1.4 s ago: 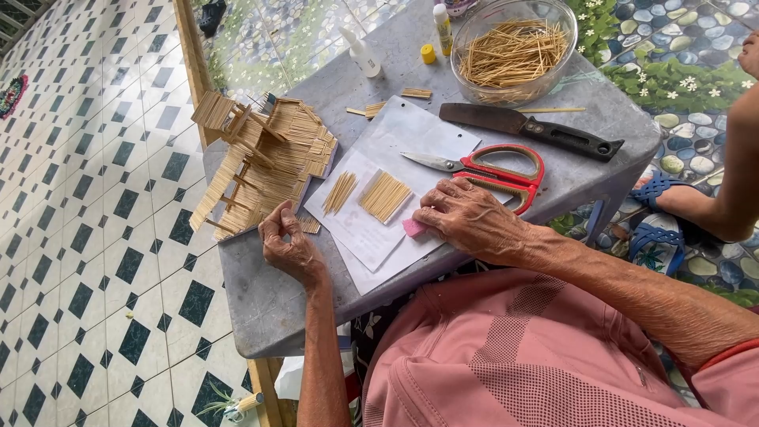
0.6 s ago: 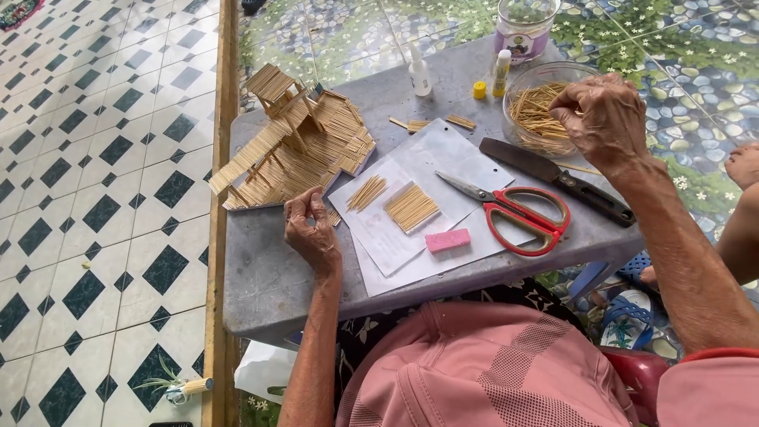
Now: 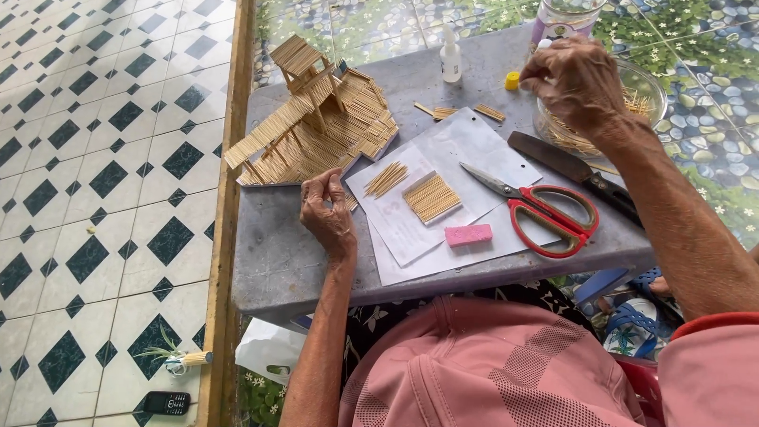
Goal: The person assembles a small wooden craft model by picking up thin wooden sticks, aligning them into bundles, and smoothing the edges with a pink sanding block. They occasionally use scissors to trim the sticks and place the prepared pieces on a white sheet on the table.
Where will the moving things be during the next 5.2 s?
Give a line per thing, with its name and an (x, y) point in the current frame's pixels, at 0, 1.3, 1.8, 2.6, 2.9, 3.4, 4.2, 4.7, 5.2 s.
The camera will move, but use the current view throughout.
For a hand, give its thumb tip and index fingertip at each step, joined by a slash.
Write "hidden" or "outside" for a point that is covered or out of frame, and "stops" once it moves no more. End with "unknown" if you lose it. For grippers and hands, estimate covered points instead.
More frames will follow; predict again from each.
left hand: (331, 177)/(339, 172) (333, 179)/(342, 173) (334, 179)/(343, 173) (498, 213)/(494, 192) (485, 207)/(492, 197) (503, 228)/(501, 223) (490, 228)/(492, 222) (497, 233)/(494, 227) (500, 229)/(499, 226)
right hand: (526, 87)/(524, 79) (567, 69)/(573, 73) (605, 72)/(608, 81) (501, 190)/(497, 192) (505, 197)/(499, 196) (502, 217)/(501, 213) (631, 124)/(620, 126) (630, 106)/(628, 102) (545, 189)/(538, 183)

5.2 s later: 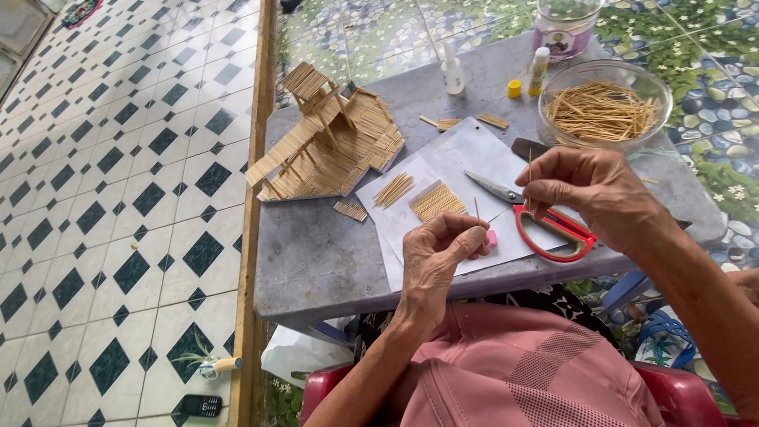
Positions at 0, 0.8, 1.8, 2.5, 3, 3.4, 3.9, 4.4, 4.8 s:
right hand: (529, 191)/(523, 186) (492, 214)/(487, 212) (638, 106)/(632, 108) (618, 113)/(615, 110) (623, 105)/(618, 102) (623, 91)/(621, 94) outside (604, 64)/(603, 64) (603, 128)/(603, 128)

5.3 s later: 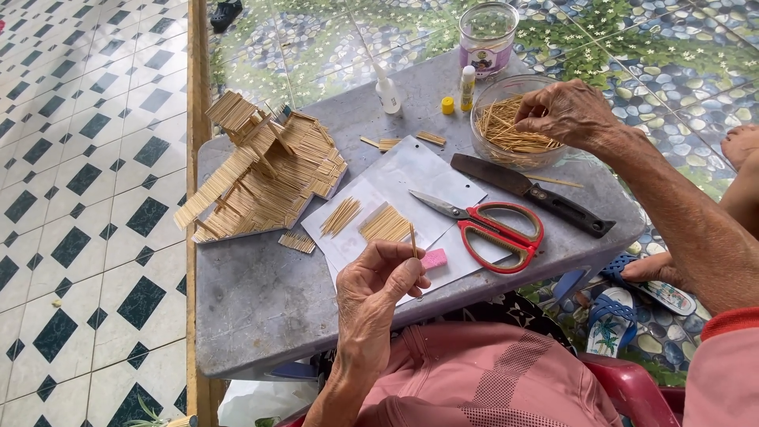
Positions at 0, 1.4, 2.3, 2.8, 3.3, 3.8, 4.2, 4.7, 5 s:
small bundle of thin wooden sticks: (414, 241) (424, 255) (434, 253) (426, 248) (426, 249) (424, 249) (409, 243) (392, 238) (395, 239)
left hand: (419, 262)/(420, 255) (413, 266)/(414, 272) (432, 268)/(435, 265) (429, 265)/(434, 263) (427, 268)/(432, 263) (428, 265)/(431, 264) (413, 259)/(417, 252) (394, 253)/(396, 245) (397, 253)/(405, 253)
right hand: (522, 124)/(520, 122) (444, 249)/(444, 247) (438, 250)/(436, 245) (523, 134)/(523, 130) (525, 126)/(528, 135) (521, 114)/(516, 101) (465, 213)/(459, 197) (407, 257)/(416, 244) (416, 276)/(402, 208)

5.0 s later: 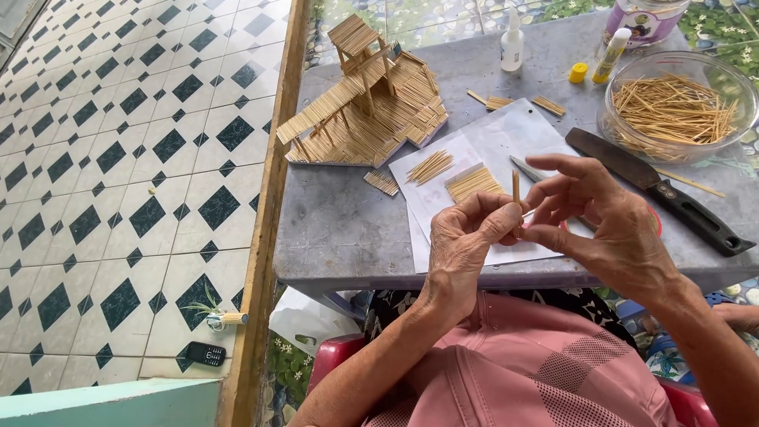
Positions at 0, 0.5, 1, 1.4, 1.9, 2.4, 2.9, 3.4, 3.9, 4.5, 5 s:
small bundle of thin wooden sticks: (516, 193) (526, 203) (543, 209) (555, 214) (555, 215) (554, 216) (561, 215) (557, 213) (550, 214) (530, 196) (520, 199)
left hand: (519, 207)/(523, 210) (526, 215)/(529, 217) (542, 224)/(544, 228) (550, 230)/(553, 229) (548, 228)/(551, 228) (547, 229)/(548, 228) (552, 233)/(553, 232) (544, 226)/(545, 228) (536, 224)/(539, 226) (522, 210)/(526, 210) (517, 210)/(518, 212)
right hand: (524, 238)/(532, 163) (515, 249)/(523, 170) (544, 225)/(541, 178) (575, 200)/(572, 199) (579, 195)/(570, 205) (573, 204)/(570, 208) (585, 197)/(574, 198) (582, 201)/(582, 205) (567, 210)/(576, 205) outside outside

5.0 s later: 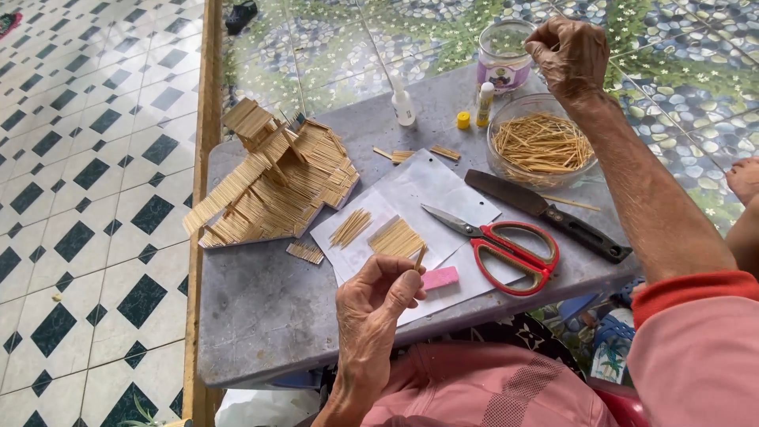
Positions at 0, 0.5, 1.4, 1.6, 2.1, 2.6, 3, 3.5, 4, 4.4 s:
small bundle of thin wooden sticks: (419, 261) (431, 264) (430, 264) (425, 262) (427, 270) (437, 277) (431, 266) stops
left hand: (417, 274)/(421, 273) (428, 278)/(431, 275) (429, 281)/(432, 276) (427, 279)/(428, 274) (427, 287)/(426, 279) (438, 286)/(436, 283) stops
right hand: (528, 44)/(531, 44) (543, 147)/(542, 150) (543, 135)/(541, 123) (525, 140)/(528, 131) (437, 272)/(440, 256) (440, 273)/(445, 260) (543, 158)/(544, 152) (543, 162)/(543, 163) stops

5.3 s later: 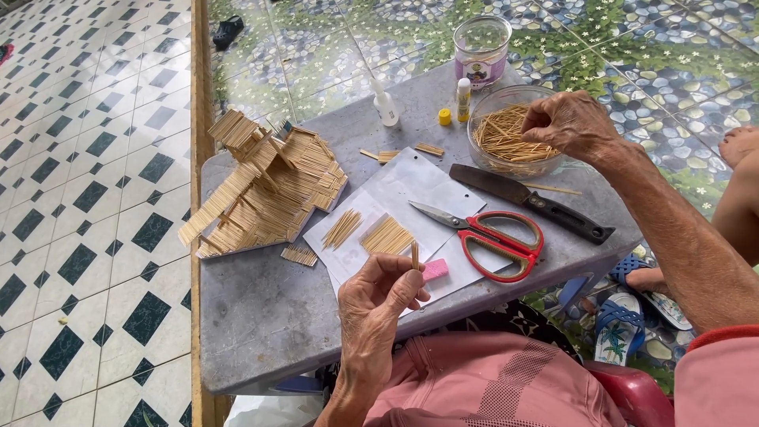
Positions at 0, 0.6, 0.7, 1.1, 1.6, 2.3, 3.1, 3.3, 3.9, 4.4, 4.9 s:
pink sanding block: (434, 269) (434, 269) (434, 269) (434, 269) (434, 269) (434, 269) (434, 269) (434, 269) (434, 269) (428, 275) (368, 254)
small bundle of thin wooden sticks: (415, 257) (413, 261) (415, 265) (408, 271) (383, 275) (370, 272) (364, 273) (367, 278) (377, 259) (347, 262) (350, 254)
left hand: (419, 273)/(417, 272) (414, 272)/(413, 275) (414, 276)/(413, 278) (409, 289)/(411, 281) (387, 293)/(394, 282) (370, 289)/(378, 280) (363, 297)/(373, 286) (368, 301)/(376, 288) (378, 288)/(377, 278) (353, 287)/(359, 271) (363, 294)/(359, 291)
right hand: (530, 136)/(528, 133) (448, 259)/(440, 252) (444, 261)/(436, 251) (416, 272)/(407, 230) (385, 260)/(379, 250) (387, 320)/(348, 244) (384, 349)/(353, 229) (388, 291)/(383, 223) (388, 248)/(393, 239) (424, 286)/(424, 278) (375, 269)/(352, 257)

